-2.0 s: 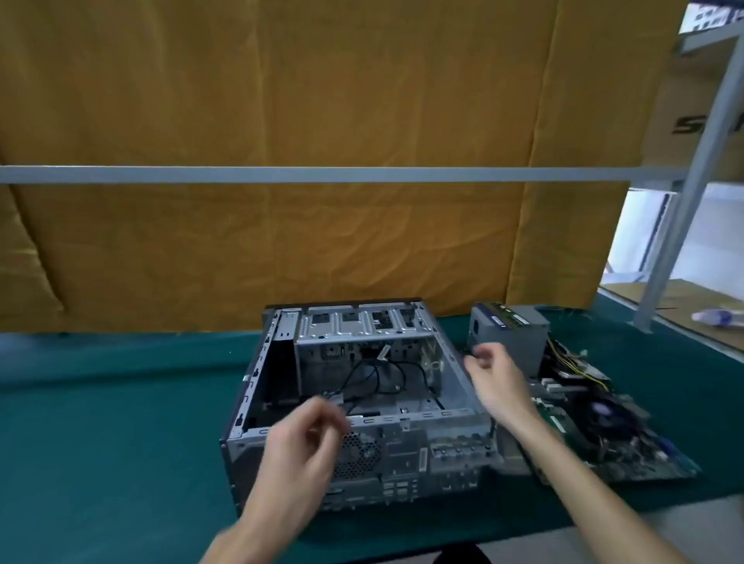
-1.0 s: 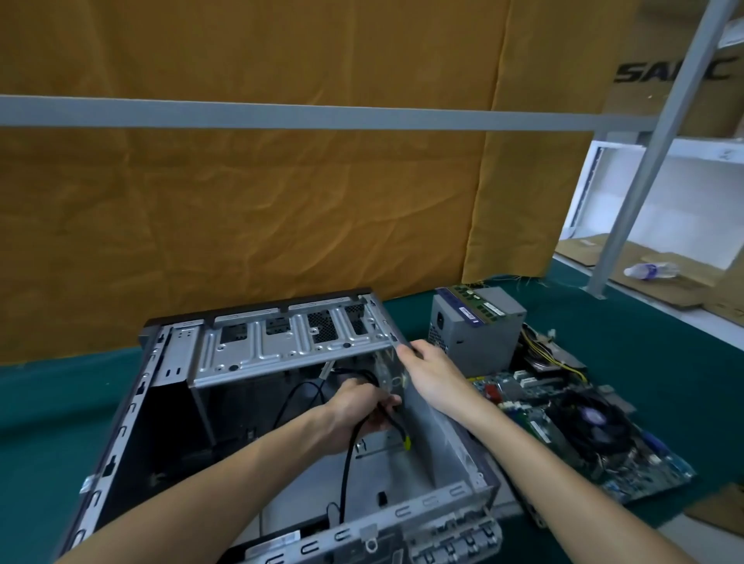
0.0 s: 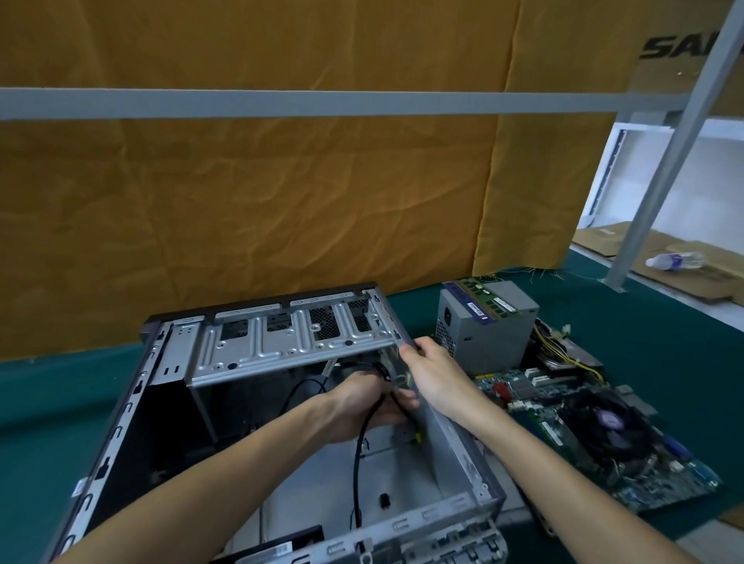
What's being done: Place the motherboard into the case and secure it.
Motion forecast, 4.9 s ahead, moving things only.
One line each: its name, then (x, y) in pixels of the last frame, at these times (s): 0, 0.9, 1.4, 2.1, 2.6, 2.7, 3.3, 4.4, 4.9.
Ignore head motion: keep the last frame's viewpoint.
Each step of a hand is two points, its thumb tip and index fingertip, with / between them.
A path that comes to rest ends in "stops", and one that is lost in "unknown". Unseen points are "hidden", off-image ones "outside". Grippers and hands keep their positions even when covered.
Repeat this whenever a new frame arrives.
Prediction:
round black cable: (366, 424) (401, 431) (422, 396) (411, 390) (394, 395) (394, 393) (372, 391) (391, 398) (366, 406)
flat black cable: (300, 385) (300, 385) (307, 392) (320, 403) (300, 386) (300, 386) (331, 408) (351, 479) (333, 469)
left hand: (389, 392)/(413, 400) (409, 377)/(398, 413) (414, 378)/(427, 385) (305, 409)/(298, 409) (373, 386)/(376, 400) (371, 390)/(377, 401) (314, 411)/(304, 410) (422, 416)/(394, 426) (311, 471)/(314, 449)
right hand: (402, 338)/(403, 342) (402, 339)/(410, 341) (398, 392)/(420, 359) (451, 371)/(443, 368) (404, 357)/(422, 372) (399, 354)/(424, 369) (394, 360)/(417, 366) (415, 345)/(419, 364) (389, 364)/(398, 365)

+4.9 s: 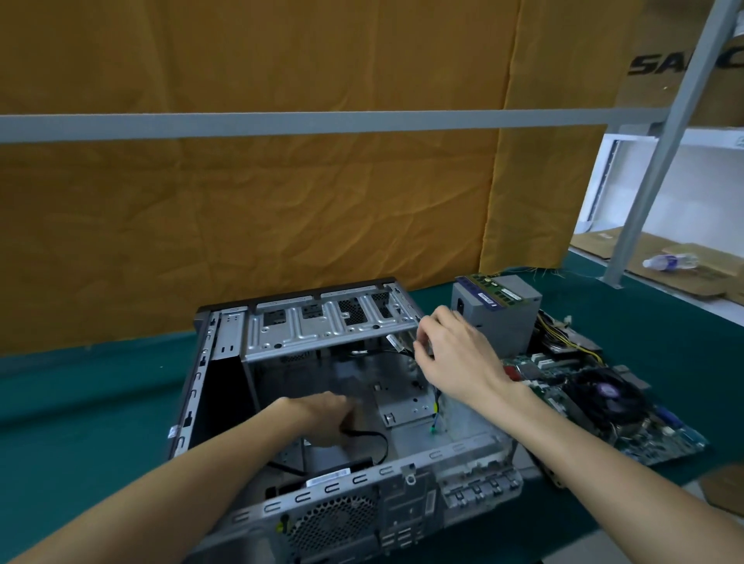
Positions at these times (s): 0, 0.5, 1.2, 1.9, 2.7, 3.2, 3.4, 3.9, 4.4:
open metal computer case: (343, 416) (343, 416) (343, 416) (334, 412) (274, 416) (267, 408) (272, 407) (272, 401) (281, 402)
round black cable: (409, 355) (408, 348) (405, 336) stops
flat black cable: (366, 435) (364, 320) (277, 282) (173, 371) stops
left hand: (346, 438)/(346, 422) (357, 296)/(356, 302) (277, 301)/(274, 298) (316, 351)/(358, 311) (395, 412)/(388, 389) (380, 405)/(375, 376) (381, 397)/(375, 367) (384, 384)/(376, 359) (393, 331)/(396, 314)
right hand: (415, 340)/(422, 342) (369, 319)/(367, 341) (341, 271)/(348, 251) (433, 362)/(431, 344) (415, 338)/(409, 329) (400, 325)/(412, 311) (462, 363)/(450, 357) (499, 372)/(497, 371) (406, 318)/(404, 316)

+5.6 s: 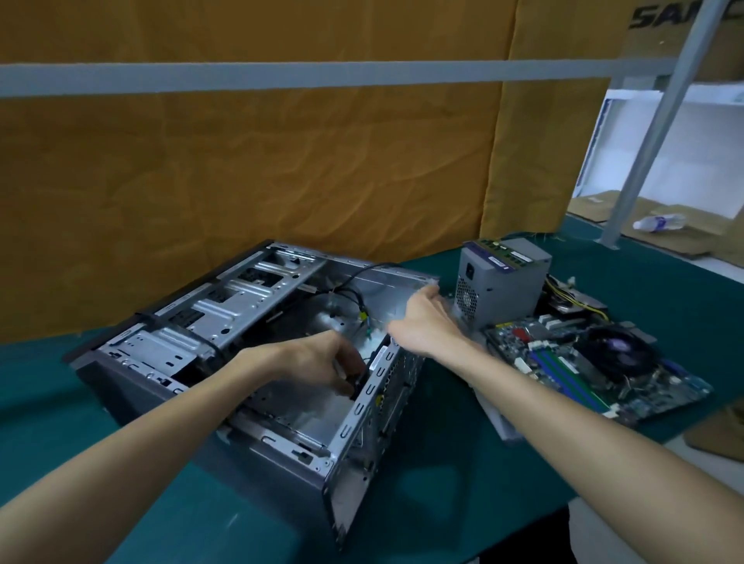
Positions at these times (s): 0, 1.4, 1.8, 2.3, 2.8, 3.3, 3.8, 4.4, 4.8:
open metal computer case: (267, 372) (287, 370) (288, 366) (285, 364) (277, 370) (274, 365) (280, 362) stops
small black wired component: (356, 381) (418, 416) (418, 418) (414, 416) (406, 409) (372, 383) (376, 383) (370, 395) (365, 395)
left hand: (347, 392)/(359, 389) (406, 412)/(413, 412) (407, 416)/(412, 416) (413, 410)/(418, 403) (401, 410)/(406, 413) (384, 400)/(389, 386) (376, 396)/(385, 395) (375, 401)/(383, 400) (376, 399)/(375, 398)
right hand: (391, 328)/(437, 282) (423, 296)/(447, 296) (423, 294)/(459, 299) (414, 310)/(403, 382) (415, 308)/(413, 361) (403, 298)/(394, 324) (489, 362)/(488, 361) (478, 363)/(484, 369) (465, 356)/(463, 361)

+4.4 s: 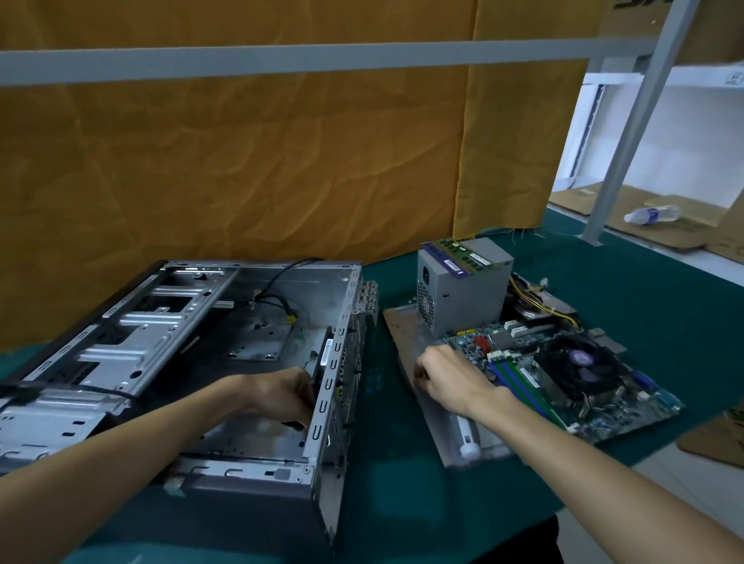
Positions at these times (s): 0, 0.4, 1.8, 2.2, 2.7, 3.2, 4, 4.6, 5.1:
left hand: (309, 422)/(315, 422) (309, 421)/(311, 418) (310, 423)/(308, 415) (307, 427)/(316, 415) (309, 425)/(319, 415) (309, 424)/(314, 415) (311, 424)/(322, 410) (326, 440)/(331, 411) (324, 443)/(335, 415)
right hand: (430, 376)/(435, 383) (414, 370)/(411, 376) (361, 433)/(360, 421) (355, 439)/(353, 433) (357, 444)/(364, 415) (356, 442)/(364, 413) (356, 439)/(368, 413) (358, 441)/(374, 413) (362, 441)/(375, 414)

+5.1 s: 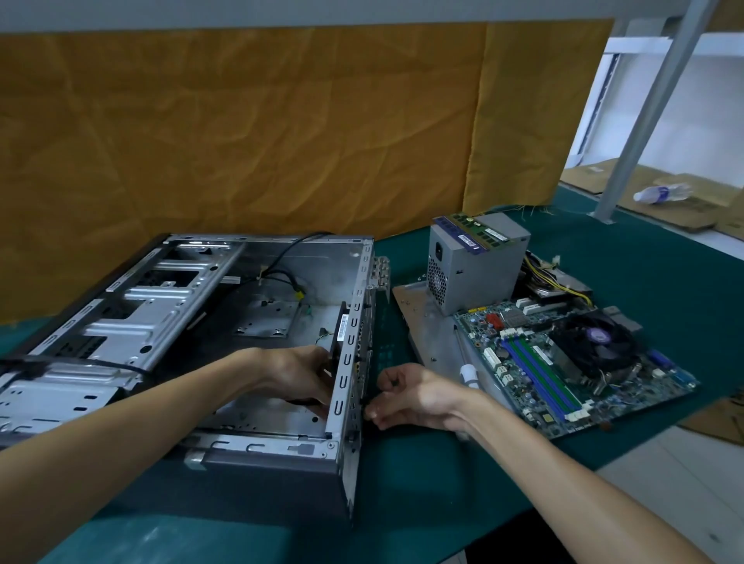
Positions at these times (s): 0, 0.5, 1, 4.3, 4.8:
left hand: (340, 419)/(350, 391) (336, 416)/(347, 385) (327, 409)/(333, 393) unknown
right hand: (377, 417)/(390, 390) (374, 420)/(367, 400) (372, 421)/(374, 388) (370, 417)/(377, 394) (367, 414)/(368, 414)

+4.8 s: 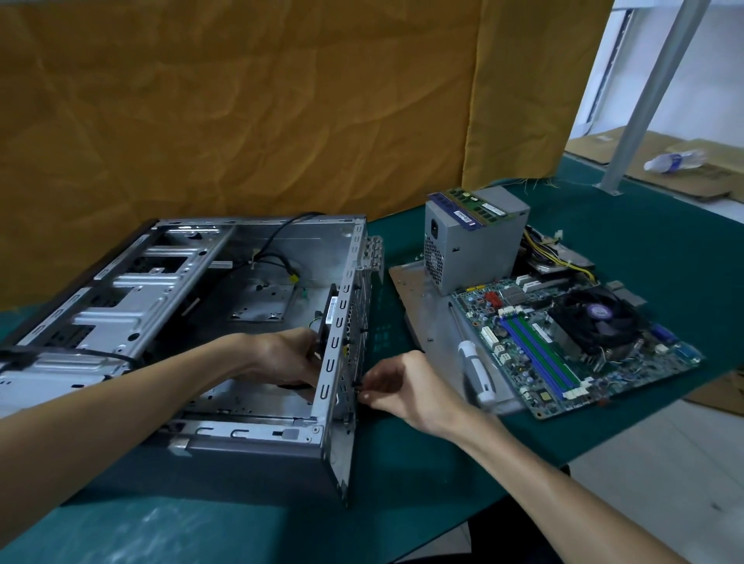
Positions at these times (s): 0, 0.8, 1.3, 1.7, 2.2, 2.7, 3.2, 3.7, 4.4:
white and gray screwdriver: (474, 366) (474, 366) (474, 366) (474, 366) (466, 353) (447, 421) (445, 420) (445, 420) (447, 409)
right hand: (361, 396)/(362, 395) (361, 388)/(369, 407) (363, 384)/(364, 409) (361, 382)/(363, 407) (464, 353)/(474, 341) (425, 421)/(441, 424) (429, 420)/(442, 424) (429, 421)/(438, 421) (454, 428)/(442, 396)

